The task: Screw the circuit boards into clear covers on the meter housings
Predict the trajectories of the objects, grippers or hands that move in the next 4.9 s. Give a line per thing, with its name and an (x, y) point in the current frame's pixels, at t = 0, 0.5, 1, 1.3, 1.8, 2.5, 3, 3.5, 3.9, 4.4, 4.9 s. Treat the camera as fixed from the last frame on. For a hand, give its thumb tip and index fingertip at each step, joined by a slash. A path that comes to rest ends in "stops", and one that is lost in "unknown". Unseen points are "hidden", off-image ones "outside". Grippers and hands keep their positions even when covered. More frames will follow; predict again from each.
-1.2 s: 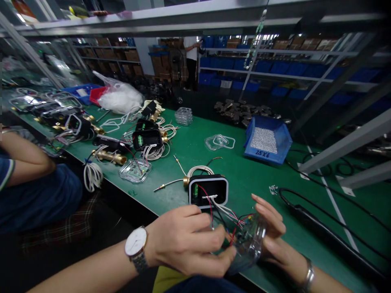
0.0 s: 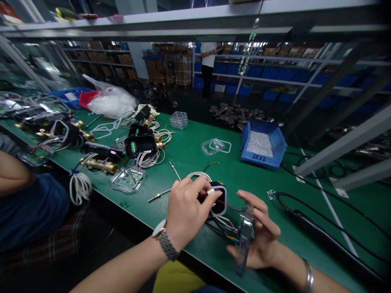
black meter housing with brass pipe: (216, 199) (205, 194) (202, 197) (197, 195) (203, 191) (206, 188) (207, 189) (207, 188) (203, 185) (195, 172) (192, 169)
clear cover with circuit board: (244, 239) (226, 185) (227, 194) (210, 214) (209, 222) (212, 213) (213, 212) (213, 211) (209, 204) (195, 170) (192, 164)
left hand: (219, 192)/(211, 194) (207, 203)/(217, 192) (212, 207)/(212, 200) (203, 199)/(207, 192) (200, 196)/(189, 177) (199, 195)/(200, 186) (199, 194)/(200, 186) (200, 193)/(200, 186) (199, 190)/(198, 184) (190, 164)/(193, 160) (194, 165)/(191, 160)
right hand: (231, 243)/(254, 213) (221, 197)/(219, 170) (218, 212)/(218, 175) (221, 213)/(200, 198) (219, 225)/(201, 211) (216, 214)/(203, 204) unknown

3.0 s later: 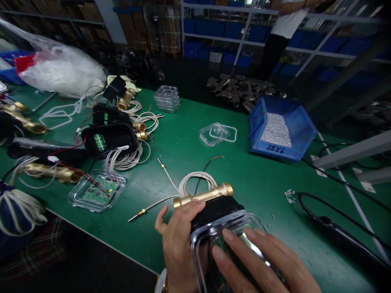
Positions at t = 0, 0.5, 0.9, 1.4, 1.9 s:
black meter housing with brass pipe: (214, 212) (214, 211) (208, 206) (196, 191) (190, 185)
clear cover with circuit board: (226, 253) (226, 250) (221, 242) (193, 180) (188, 174)
left hand: (204, 226)/(204, 207) (205, 224)/(203, 207) (202, 218)/(201, 204) (188, 189)/(189, 165) (192, 180)/(187, 164)

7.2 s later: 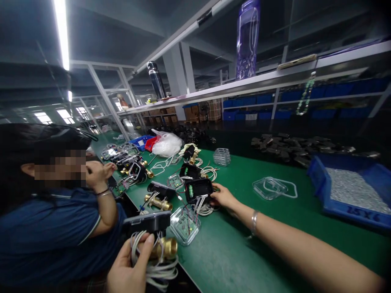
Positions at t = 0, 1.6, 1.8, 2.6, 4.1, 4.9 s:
black meter housing with brass pipe: (148, 228) (175, 198) stops
clear cover with circuit board: (147, 218) (176, 191) stops
black meter housing with brass pipe: (199, 190) (274, 257) stops
clear cover with circuit board: (185, 224) hidden hidden outside outside outside
white rubber gasket: (281, 187) (323, 215) (353, 238) outside (272, 244) (277, 258)
right hand: (207, 189)/(207, 188) (323, 197)/(330, 200) outside outside (299, 251)/(292, 243) (287, 236)/(285, 232)

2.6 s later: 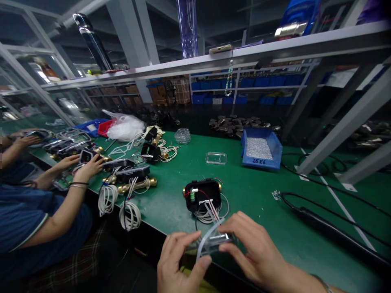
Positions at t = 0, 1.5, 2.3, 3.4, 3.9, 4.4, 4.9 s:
white rubber gasket: (209, 236) (201, 185) (202, 192) (203, 194) (203, 195) (204, 198) (204, 193)
left hand: (203, 257)/(199, 237) (189, 193)/(189, 192) (190, 186)/(188, 186) (189, 196)/(190, 182) (194, 209)/(187, 185) (203, 214)/(185, 183) (203, 208)/(186, 182)
right hand: (222, 245)/(219, 235) (214, 186)/(212, 183) (210, 180)/(212, 179) (215, 183)/(213, 181) (217, 204)/(217, 187) (213, 211)/(215, 190) (216, 204)/(211, 186)

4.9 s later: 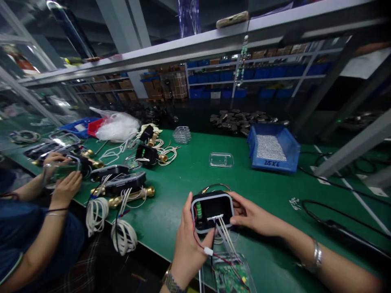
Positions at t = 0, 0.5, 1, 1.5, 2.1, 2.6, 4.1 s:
black meter housing with brass pipe: (213, 211) (213, 212) (214, 214) (214, 214) (214, 214) (217, 210) (210, 203)
clear cover with circuit board: (227, 274) (227, 274) (232, 292) (246, 286) (255, 278) (247, 225) (219, 231)
left hand: (212, 228)/(189, 195) (205, 234)/(183, 205) outside/(212, 291) outside (208, 224)/(212, 222) (218, 198)/(209, 201) (206, 207)/(199, 192)
right hand: (230, 226)/(220, 198) (228, 201)/(221, 199) (241, 203)/(238, 197) (244, 274)/outside (250, 260)/(249, 281) (240, 248)/(240, 195) (230, 237)/(209, 225)

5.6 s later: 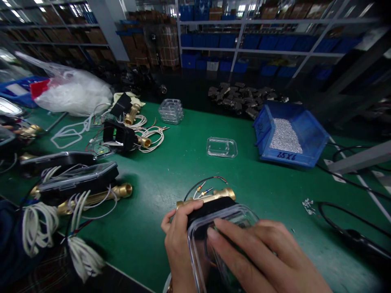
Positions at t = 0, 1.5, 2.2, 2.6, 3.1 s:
black meter housing with brass pipe: (211, 210) (213, 207) (217, 249) outside outside
clear cover with circuit board: (225, 248) (213, 197) (224, 233) outside outside
left hand: (201, 219)/(200, 208) (227, 227)/(190, 192) (213, 265)/(183, 210) outside/(215, 238) outside/(207, 232)
right hand: (235, 260)/(210, 236) (215, 157)/(215, 178) (236, 238)/(214, 248) (341, 286)/(319, 291) outside/(244, 274)

